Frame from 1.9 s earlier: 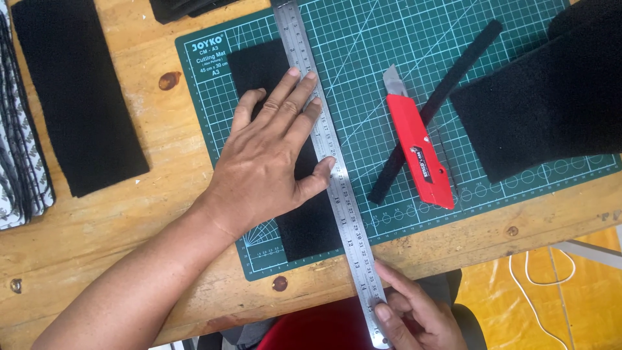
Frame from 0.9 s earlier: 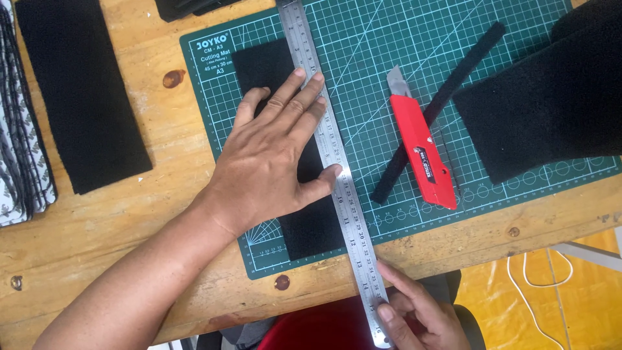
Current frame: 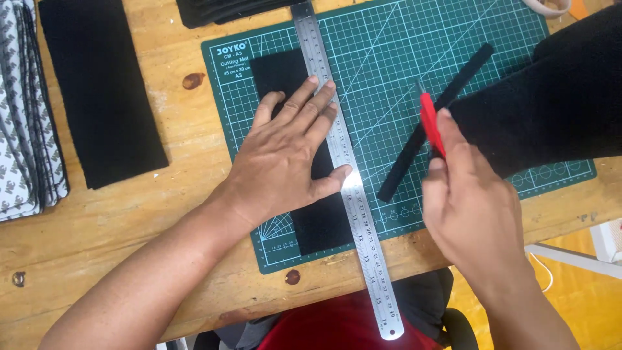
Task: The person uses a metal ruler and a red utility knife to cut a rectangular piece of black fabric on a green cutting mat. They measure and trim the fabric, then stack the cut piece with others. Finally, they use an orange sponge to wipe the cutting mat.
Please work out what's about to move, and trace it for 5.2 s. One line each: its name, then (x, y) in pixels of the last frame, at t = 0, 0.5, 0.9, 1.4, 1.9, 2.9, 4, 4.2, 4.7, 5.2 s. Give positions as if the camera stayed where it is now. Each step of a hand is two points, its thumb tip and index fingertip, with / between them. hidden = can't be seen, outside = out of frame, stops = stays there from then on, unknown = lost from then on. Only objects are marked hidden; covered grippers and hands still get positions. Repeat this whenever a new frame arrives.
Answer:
metal ruler: (346, 169) (346, 170) (345, 170) (345, 170) (344, 171) (345, 171) (344, 173) (344, 173) (337, 177) (335, 180)
red utility knife: (433, 131) (372, 161) (364, 157) (361, 160) (373, 195) (360, 161) (375, 168) (368, 180) (430, 158) (460, 132)
left hand: (350, 172)/(334, 106) (351, 172)/(334, 105) (351, 172)/(335, 107) (352, 171)/(336, 105) (352, 173)/(334, 106) (354, 171)/(334, 107) (349, 172)/(333, 106) (348, 171)/(332, 108) (339, 173)/(325, 109) (314, 134)/(301, 95)
right hand: (436, 169)/(445, 115) (374, 193)/(380, 142) (368, 189)/(370, 139) (357, 203)/(365, 148) (369, 243)/(373, 182) (358, 203)/(362, 145) (370, 211)/(385, 150) (364, 220)/(375, 161) (417, 191)/(460, 139) (432, 190)/(486, 140)

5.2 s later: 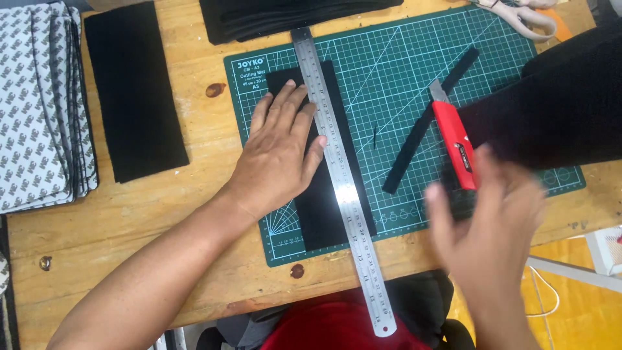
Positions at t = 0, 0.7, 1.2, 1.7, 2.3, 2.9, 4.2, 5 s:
metal ruler: (342, 181) (414, 165) (424, 161) stops
rectangular black fabric piece: (320, 156) (318, 159) (304, 179) (300, 183) (298, 183) (294, 183) (289, 167) (249, 133)
left hand: (324, 138)/(314, 103) (315, 139)/(310, 102) (302, 165)/(295, 127) (262, 138)/(259, 106) (250, 143)/(271, 131) (284, 149)/(261, 111) (232, 105)/(225, 82) (196, 81)/(190, 63)
right hand: (431, 191)/(480, 147) (432, 259)/(441, 226) (431, 221)/(450, 190) (335, 266)/(334, 212) (316, 267)/(309, 230) (305, 284)/(297, 236) (324, 197)/(350, 138) (296, 98)/(280, 88)

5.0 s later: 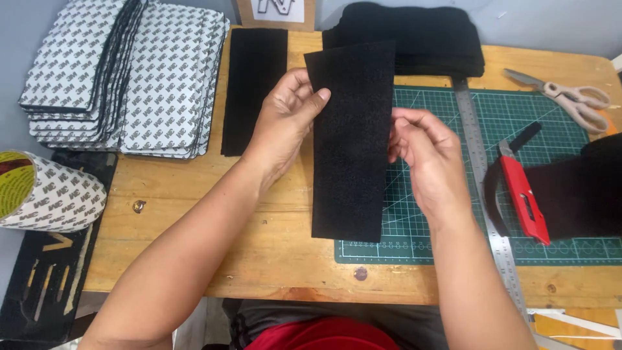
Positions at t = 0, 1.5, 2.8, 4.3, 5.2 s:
rectangular black fabric piece: (350, 144) (338, 129) (257, 89) stops
left hand: (323, 93)/(323, 79) (318, 98)/(320, 86) (266, 70)/(236, 46) (288, 91)/(250, 57) (336, 135)/(332, 104)
right hand: (402, 124)/(389, 114) (366, 151)/(371, 127) (280, 98)/(284, 84) (406, 247)/(408, 225) (415, 245)/(416, 230)

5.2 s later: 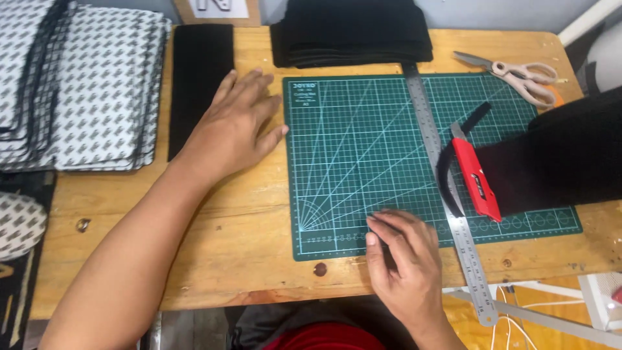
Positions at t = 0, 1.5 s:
left hand: (286, 131)/(281, 100) (292, 154)/(295, 127)
right hand: (368, 236)/(368, 221) (486, 193)/(499, 174)

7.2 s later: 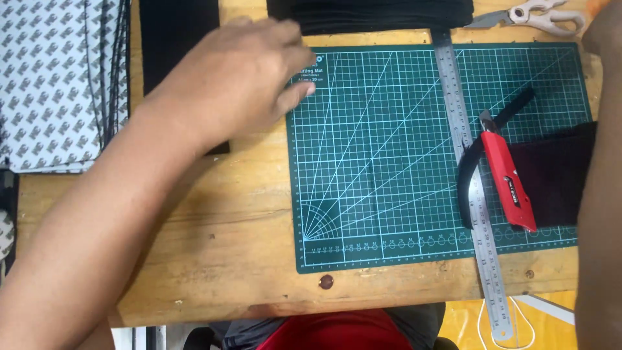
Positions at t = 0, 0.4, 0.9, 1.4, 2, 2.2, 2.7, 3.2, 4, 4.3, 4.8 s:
orange plastic scraper: (595, 12) (492, 83) (438, 59) (391, 66) (386, 125) (407, 109) (386, 153) (409, 140) (459, 206) (439, 212) (424, 251)
left hand: (310, 93)/(300, 72) (311, 173)/(310, 140) (306, 183)/(307, 144) stops
right hand: (579, 50)/(590, 42) (491, 92)/(484, 99) (444, 50)/(448, 40) (390, 59)/(387, 55) (387, 120)/(381, 118) (414, 106)/(407, 101) (389, 145)/(383, 144) (412, 133)/(408, 128) (463, 196)/(482, 193) (445, 201)/(459, 203) (420, 273)/(423, 235)

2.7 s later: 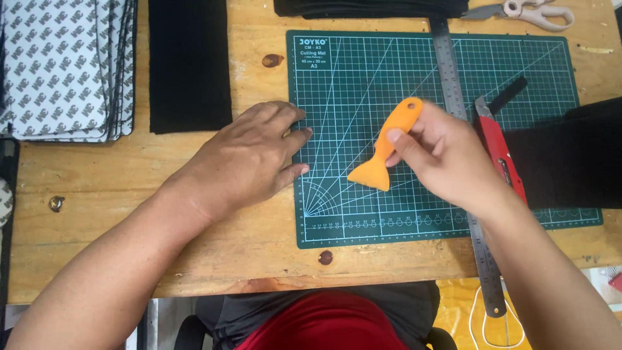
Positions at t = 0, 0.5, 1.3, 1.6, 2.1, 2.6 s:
orange plastic scraper: (387, 144) (410, 131) (457, 198) (439, 202) (423, 242) (404, 238)
right hand: (390, 136)/(385, 135) (413, 125)/(409, 120) (462, 188)/(480, 185) (444, 192)/(458, 194) (419, 264)/(422, 226) (396, 257)/(400, 225)

